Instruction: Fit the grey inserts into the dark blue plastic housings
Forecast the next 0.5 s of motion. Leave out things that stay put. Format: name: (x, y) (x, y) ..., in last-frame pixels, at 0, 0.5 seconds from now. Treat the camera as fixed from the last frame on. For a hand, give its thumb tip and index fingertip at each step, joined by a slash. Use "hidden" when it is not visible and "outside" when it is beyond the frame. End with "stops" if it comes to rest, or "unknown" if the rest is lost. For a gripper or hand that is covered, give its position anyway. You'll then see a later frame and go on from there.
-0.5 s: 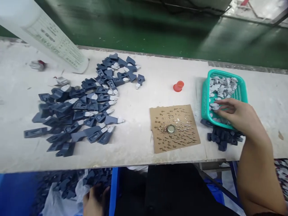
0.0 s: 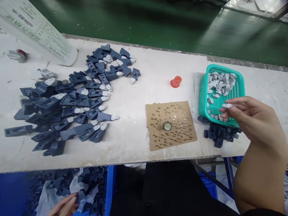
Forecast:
grey insert: (227, 106) (194, 125)
right hand: (226, 109)/(225, 102) (188, 128)/(188, 118)

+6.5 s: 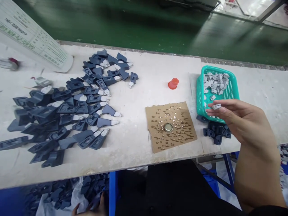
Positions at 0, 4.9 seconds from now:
grey insert: (216, 107) (97, 140)

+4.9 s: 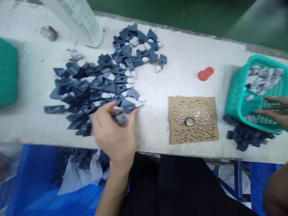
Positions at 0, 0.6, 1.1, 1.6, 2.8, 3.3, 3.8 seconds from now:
dark blue plastic housing: (112, 119) (132, 117) stops
grey insert: (122, 118) (141, 115) stops
dark blue plastic housing: hidden hidden hidden (88, 177) (173, 138) (173, 145) (174, 137)
grey insert: hidden (247, 100) (261, 116) (229, 122) hidden hidden (187, 136)

